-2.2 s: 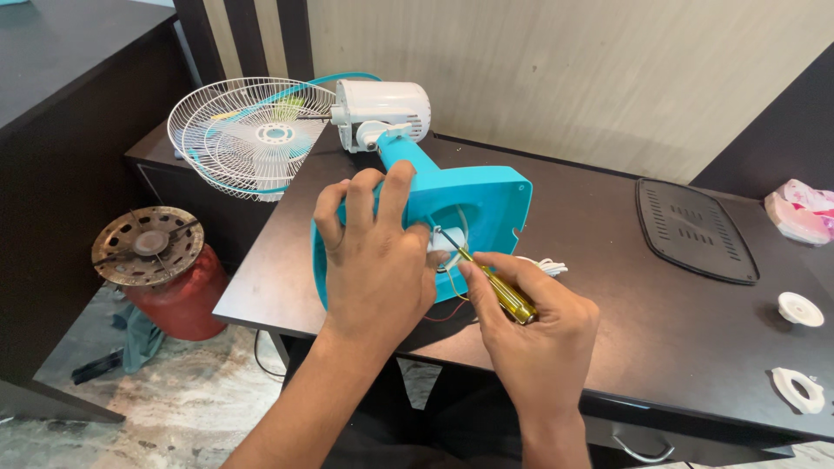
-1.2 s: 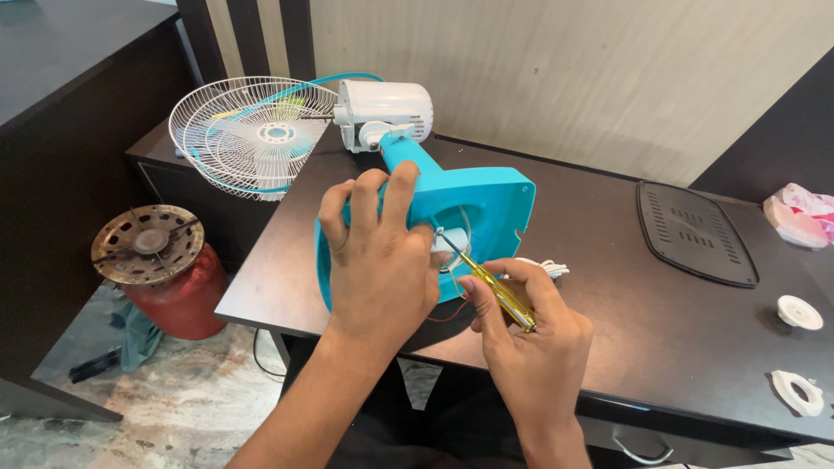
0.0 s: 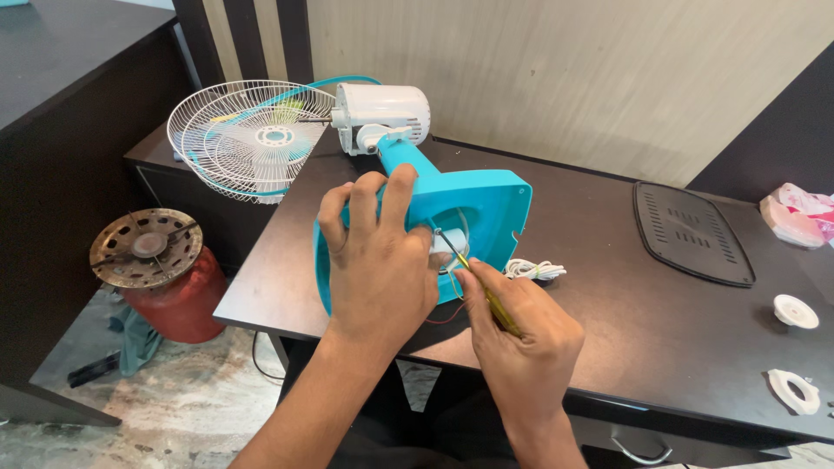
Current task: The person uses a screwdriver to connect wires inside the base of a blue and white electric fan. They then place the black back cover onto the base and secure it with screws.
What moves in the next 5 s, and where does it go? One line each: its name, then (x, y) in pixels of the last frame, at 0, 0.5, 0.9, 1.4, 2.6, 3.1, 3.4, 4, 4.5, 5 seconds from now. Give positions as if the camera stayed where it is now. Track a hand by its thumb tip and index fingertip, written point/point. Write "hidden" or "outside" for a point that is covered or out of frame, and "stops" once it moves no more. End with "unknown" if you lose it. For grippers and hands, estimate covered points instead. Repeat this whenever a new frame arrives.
yellow-handled screwdriver: (485, 289) (484, 287) (478, 287) (481, 281) stops

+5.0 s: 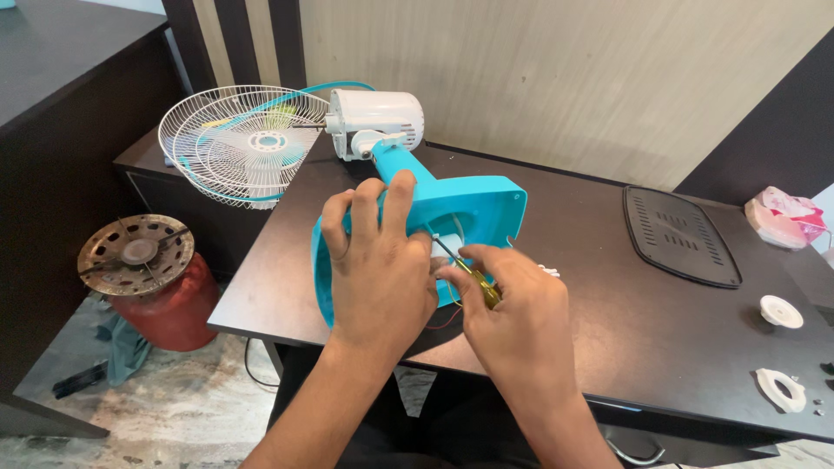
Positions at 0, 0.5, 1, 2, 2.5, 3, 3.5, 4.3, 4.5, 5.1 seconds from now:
left hand: (428, 265)/(412, 256) (428, 259)/(411, 256) (428, 250)/(421, 233) (432, 246)/(427, 244) (427, 256)/(426, 244) (436, 249)/(429, 242) stops
right hand: (443, 270)/(462, 252) (447, 269)/(455, 263) (448, 265)/(453, 262) (461, 286)/(469, 262) (464, 274)/(457, 278) (464, 269)/(467, 263) (456, 279)/(459, 259) (461, 282)/(469, 262) (459, 281)/(466, 263) (463, 271)/(465, 270)

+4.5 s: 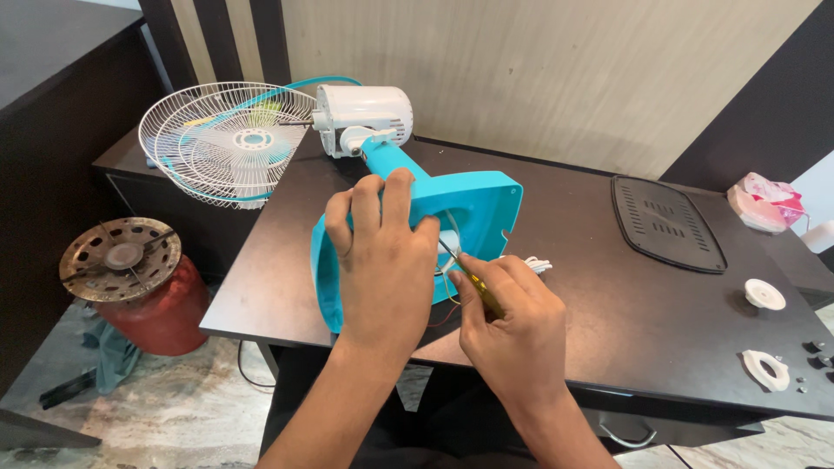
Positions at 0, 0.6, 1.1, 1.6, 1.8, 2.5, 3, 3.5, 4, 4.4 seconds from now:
left hand: (428, 242)/(421, 237) (427, 243)/(421, 240) (431, 244)/(424, 242) (427, 246)/(421, 240) (429, 249)/(421, 238) (425, 262)/(416, 255) (420, 259)/(414, 255) (418, 267)/(413, 255) (420, 267)/(413, 257) (419, 259)/(411, 252)

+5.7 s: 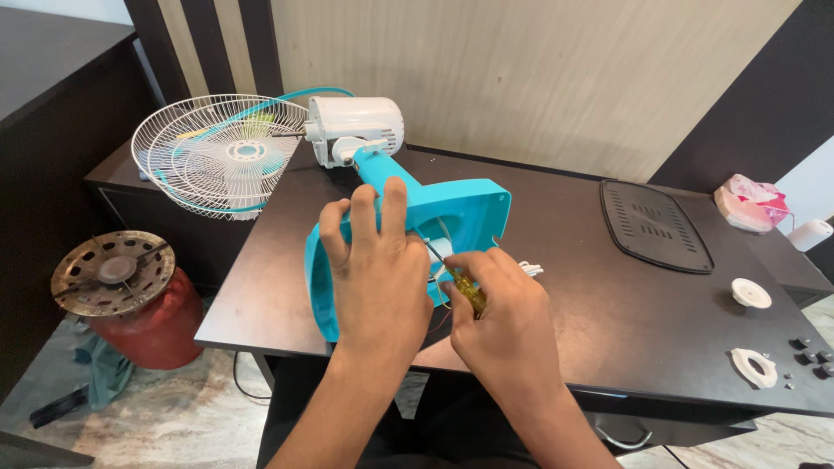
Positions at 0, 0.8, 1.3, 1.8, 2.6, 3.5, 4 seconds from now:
yellow-handled screwdriver: (460, 279) (463, 281) (503, 285) (526, 302) (526, 280) (558, 307) (585, 328)
bundled white power cord: (526, 270) (526, 270) (512, 270) (502, 270) (499, 270) (512, 278) (553, 263)
left hand: (406, 275)/(403, 266) (409, 267)/(401, 265) (406, 269)/(398, 257) (389, 260)/(369, 260) (369, 329)/(319, 274) (408, 367)/(287, 267) (420, 351)/(335, 320)
right hand: (443, 285)/(450, 262) (446, 268)/(444, 269) (477, 277)/(487, 257) (520, 289)/(509, 286) (509, 281)/(512, 249) (520, 290)/(525, 282) (550, 286)/(580, 282)

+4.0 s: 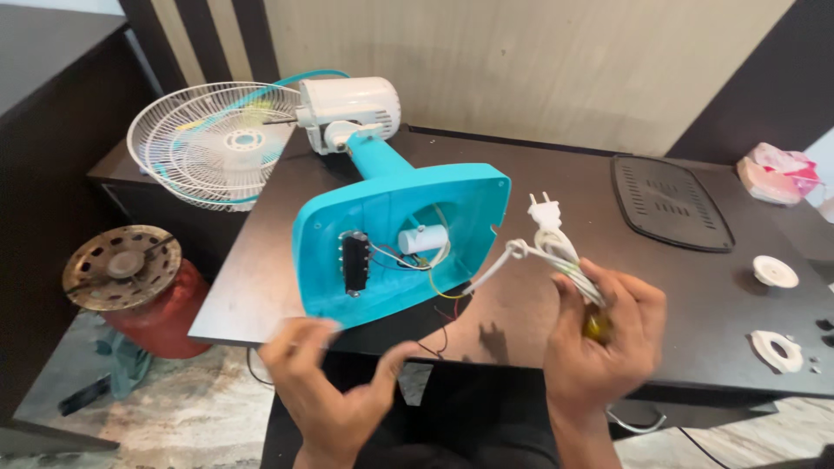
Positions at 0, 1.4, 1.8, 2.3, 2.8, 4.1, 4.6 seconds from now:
yellow-handled screwdriver: (594, 318) (541, 256) (503, 268) (607, 232) (620, 227) (629, 194) (808, 233)
black slotted base cover: (671, 203) (671, 203) (671, 203) (671, 203) (666, 214) (604, 176) (704, 117)
bundled white power cord: (558, 250) (502, 239) (523, 245) stops
left hand: (421, 346)/(330, 317) (475, 312)/(455, 292) (453, 285)/(450, 275) (459, 281)/(454, 274) (478, 286)/(458, 253) (496, 313)/(486, 298) (363, 164)/(359, 145)
right hand: (556, 275)/(587, 270) (506, 241)/(508, 241) (473, 260)/(472, 249) (586, 219)/(592, 227) (605, 225)/(622, 225) (623, 196)/(635, 180) (821, 206)/(759, 234)

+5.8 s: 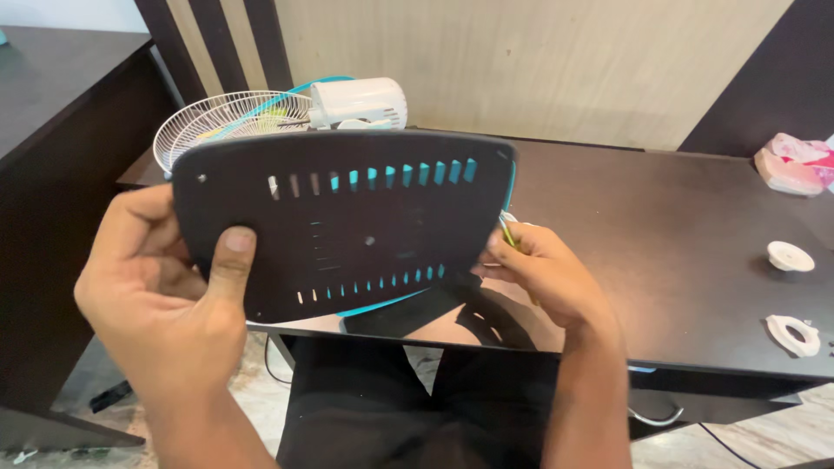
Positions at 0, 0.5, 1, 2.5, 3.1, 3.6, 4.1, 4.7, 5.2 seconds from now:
blue and white electric fan: (399, 163) (399, 163) (399, 163) (398, 158) (407, 158) (409, 155) (389, 156) (383, 157) (380, 161)
yellow-handled screwdriver: (511, 240) (537, 231) (533, 228) (551, 227) outside outside (808, 349) (514, 277) (390, 238)
black slotted base cover: (369, 234) (412, 246) (421, 241) (423, 233) (434, 233) (442, 232) (407, 236) (399, 238) (388, 237)
bundled white power cord: hidden hidden hidden (508, 225) (527, 232) stops
black rubber foot with screw: hidden hidden hidden hidden hidden hidden hidden (483, 258) (351, 211)
left hand: (253, 219)/(201, 202) (341, 266)/(304, 252) (360, 247)/(313, 223) (345, 243)/(300, 221) (338, 266)/(304, 248) (358, 243)/(312, 224) (346, 237)/(294, 203) (347, 226)/(312, 181) (349, 227)/(308, 181)
right hand: (490, 238)/(476, 251) (515, 217)/(496, 230) (505, 225)/(501, 230) (520, 218)/(521, 221) outside outside outside/(833, 296) (498, 259)/(476, 255) (355, 206)/(352, 195)

